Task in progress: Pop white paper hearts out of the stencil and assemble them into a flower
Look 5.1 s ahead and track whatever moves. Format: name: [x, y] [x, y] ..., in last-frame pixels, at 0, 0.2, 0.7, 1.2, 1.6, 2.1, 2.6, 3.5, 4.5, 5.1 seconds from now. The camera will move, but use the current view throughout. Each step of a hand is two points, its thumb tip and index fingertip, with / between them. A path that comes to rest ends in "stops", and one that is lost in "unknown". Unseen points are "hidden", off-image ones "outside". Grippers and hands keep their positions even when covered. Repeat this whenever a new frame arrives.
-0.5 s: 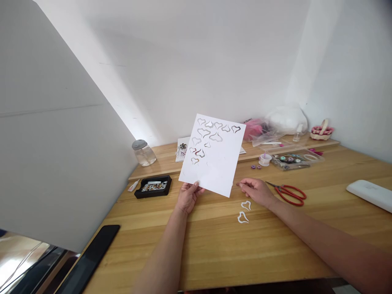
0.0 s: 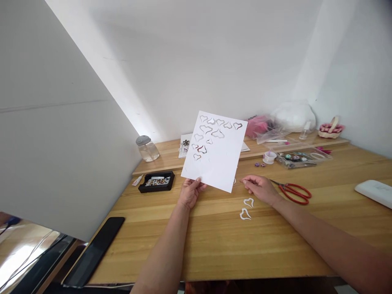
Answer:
white heart stencil sheet: [214, 150] [214, 150] [214, 152] [213, 153] [214, 154] [215, 154] [213, 152] [210, 153] [211, 153] [203, 149]

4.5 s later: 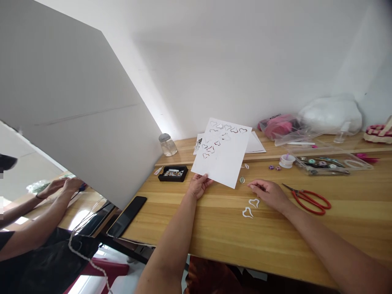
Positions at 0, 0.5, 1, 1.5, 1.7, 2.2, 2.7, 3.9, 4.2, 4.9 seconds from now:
white heart stencil sheet: [222, 152] [215, 147] [239, 136] [242, 140] stops
white paper heart outline: [247, 213] [247, 213] [247, 213] [247, 213] [247, 213] [247, 213] [248, 212] [234, 199] stops
left hand: [209, 174]/[206, 171] [207, 168]/[203, 165] [233, 148]/[229, 146] unknown
right hand: [251, 185]/[249, 188] [251, 185]/[248, 188] [250, 185]/[247, 190] [250, 184]/[246, 187] [249, 184]/[246, 186] [251, 182]/[247, 184] [251, 182]/[248, 184] [254, 203]/[251, 197] [248, 198]/[248, 198] [267, 183]/[264, 178]

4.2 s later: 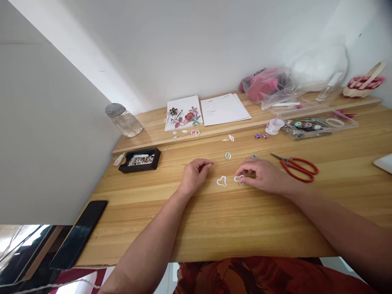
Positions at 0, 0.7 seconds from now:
left hand: [210, 165]/[214, 164] [204, 160]/[208, 157]
right hand: [239, 178]/[238, 178] [257, 156]/[253, 151]

